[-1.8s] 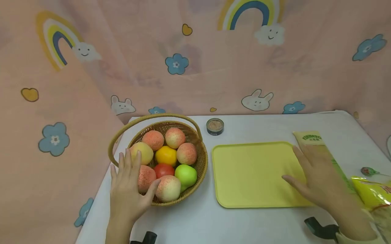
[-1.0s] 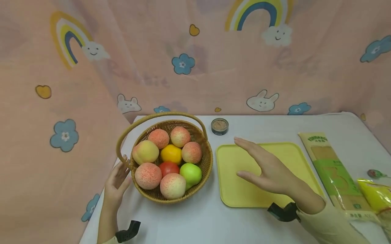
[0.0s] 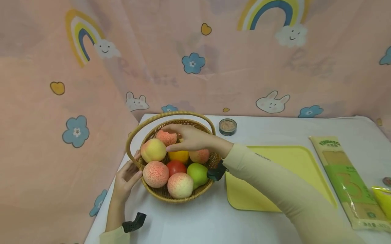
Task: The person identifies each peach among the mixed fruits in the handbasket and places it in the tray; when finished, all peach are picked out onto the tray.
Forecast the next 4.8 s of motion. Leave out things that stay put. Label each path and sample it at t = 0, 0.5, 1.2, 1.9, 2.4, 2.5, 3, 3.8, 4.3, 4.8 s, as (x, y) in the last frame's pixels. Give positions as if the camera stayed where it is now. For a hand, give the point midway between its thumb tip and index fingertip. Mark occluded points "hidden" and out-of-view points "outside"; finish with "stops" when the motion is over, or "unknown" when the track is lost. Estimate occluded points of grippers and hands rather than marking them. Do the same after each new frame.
yellow peach with red blush: (153, 151) (153, 151) (153, 149) (163, 143) (196, 154) (207, 155) (245, 149) (241, 152) stops
right hand: (170, 139) (159, 143) (157, 146) (170, 140) (205, 151) (218, 153) (254, 149) (249, 151) (248, 152) (251, 144)

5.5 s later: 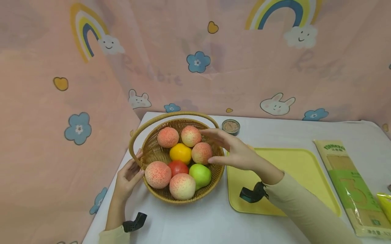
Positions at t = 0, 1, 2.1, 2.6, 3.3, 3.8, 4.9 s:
pink speckled peach: (168, 138) (166, 137) (167, 138) (165, 136) (166, 144) (195, 155) (274, 154)
right hand: (210, 145) (169, 136) (171, 138) (168, 136) (172, 142) (203, 152) (280, 151)

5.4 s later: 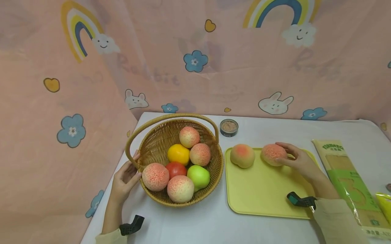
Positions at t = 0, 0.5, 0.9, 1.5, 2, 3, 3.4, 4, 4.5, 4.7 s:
pink speckled peach: (155, 176) (155, 176) (155, 176) (155, 176) (155, 176) (155, 176) (155, 176) (156, 178) (157, 169) (161, 166)
right hand: (280, 150) (279, 149) (280, 150) (282, 146) (263, 149) (167, 157) (157, 167) (158, 176) (159, 166) (163, 162)

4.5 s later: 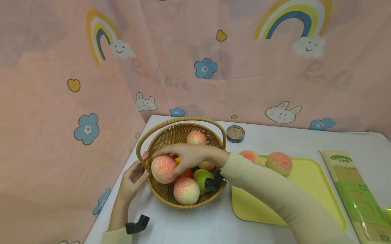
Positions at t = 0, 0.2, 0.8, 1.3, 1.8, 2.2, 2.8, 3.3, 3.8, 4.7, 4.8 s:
pink speckled peach: (164, 169) (168, 167) (215, 162) (266, 157) (306, 158) (313, 163) (312, 167) stops
right hand: (167, 166) (171, 164) (219, 159) (272, 155) (312, 154) (317, 158) (316, 160) (313, 161) (316, 159) (283, 161) (269, 164)

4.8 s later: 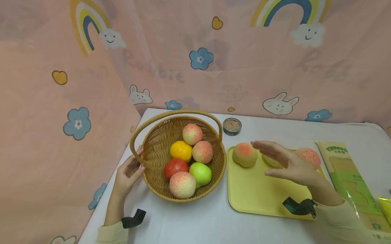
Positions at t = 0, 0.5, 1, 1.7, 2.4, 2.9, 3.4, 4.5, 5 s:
cream and pink speckled peach: (183, 185) (183, 185) (182, 185) (182, 185) (195, 176) (235, 171) (246, 184) (249, 193) (248, 193)
right hand: (265, 157) (208, 174) (182, 179) (183, 183) (199, 174) (242, 170) (252, 180) (252, 190) (245, 168)

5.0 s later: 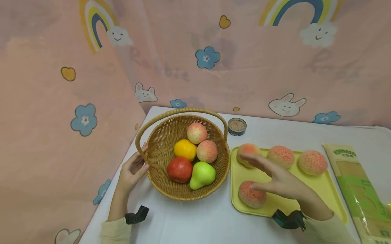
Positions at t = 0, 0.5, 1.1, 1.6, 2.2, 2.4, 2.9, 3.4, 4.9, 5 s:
small cream and pink peach: (197, 133) (197, 133) (197, 133) (196, 134) (196, 134) (196, 133) (196, 133) (190, 133) (184, 135) (184, 137)
right hand: (249, 169) (209, 141) (188, 123) (193, 125) (197, 128) (196, 129) (197, 128) (192, 129) (188, 135) (189, 137)

